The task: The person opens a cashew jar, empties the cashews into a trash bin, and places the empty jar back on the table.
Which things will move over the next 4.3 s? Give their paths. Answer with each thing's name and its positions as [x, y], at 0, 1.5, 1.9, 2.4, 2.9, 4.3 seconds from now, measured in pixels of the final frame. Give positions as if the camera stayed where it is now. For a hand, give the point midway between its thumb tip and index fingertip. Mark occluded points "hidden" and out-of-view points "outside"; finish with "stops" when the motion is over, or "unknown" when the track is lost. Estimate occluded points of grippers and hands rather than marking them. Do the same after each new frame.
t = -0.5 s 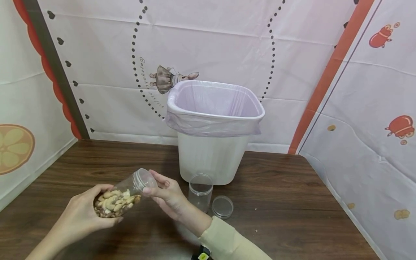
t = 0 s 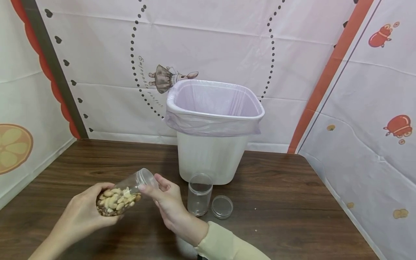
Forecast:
clear plastic jar of cashews: [124, 194] [119, 196] [113, 195] [107, 193] [108, 191] [113, 191]
translucent round jar lid: [148, 178] [150, 178] [152, 180] [152, 188] [148, 196] [149, 210]
left hand: [114, 203] [112, 206] [103, 205] [96, 204] [96, 202] [102, 202]
right hand: [145, 181] [145, 179] [147, 180] [146, 187] [143, 196] [146, 206]

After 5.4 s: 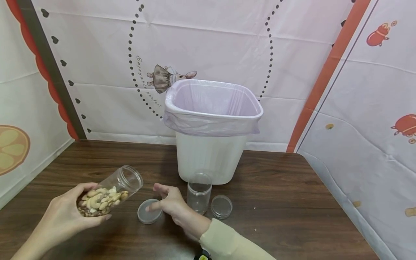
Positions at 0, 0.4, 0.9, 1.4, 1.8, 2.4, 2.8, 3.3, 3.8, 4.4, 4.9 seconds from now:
clear plastic jar of cashews: [111, 192] [110, 191] [110, 183] [112, 172] [117, 165] [120, 147] [126, 135] [130, 116] [138, 107] [143, 94] [148, 84]
left hand: [100, 203] [99, 202] [98, 194] [102, 183] [106, 175] [111, 158] [116, 146] [121, 129] [129, 119] [134, 107] [138, 95]
right hand: [147, 198] [145, 193] [144, 188] [157, 172] [169, 165] [197, 150] [212, 137] [230, 118] [241, 99] [246, 86] [245, 85]

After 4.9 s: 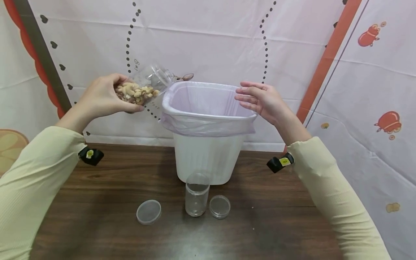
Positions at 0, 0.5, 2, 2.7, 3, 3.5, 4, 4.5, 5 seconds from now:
clear plastic jar of cashews: [145, 86] [150, 83] [155, 81] [156, 83] [156, 83] [160, 84] [164, 84] [169, 84] [174, 86]
left hand: [135, 97] [140, 93] [145, 88] [146, 90] [145, 90] [148, 90] [151, 87] [155, 87] [158, 87]
right hand: [240, 86] [243, 84] [247, 99] [245, 100] stops

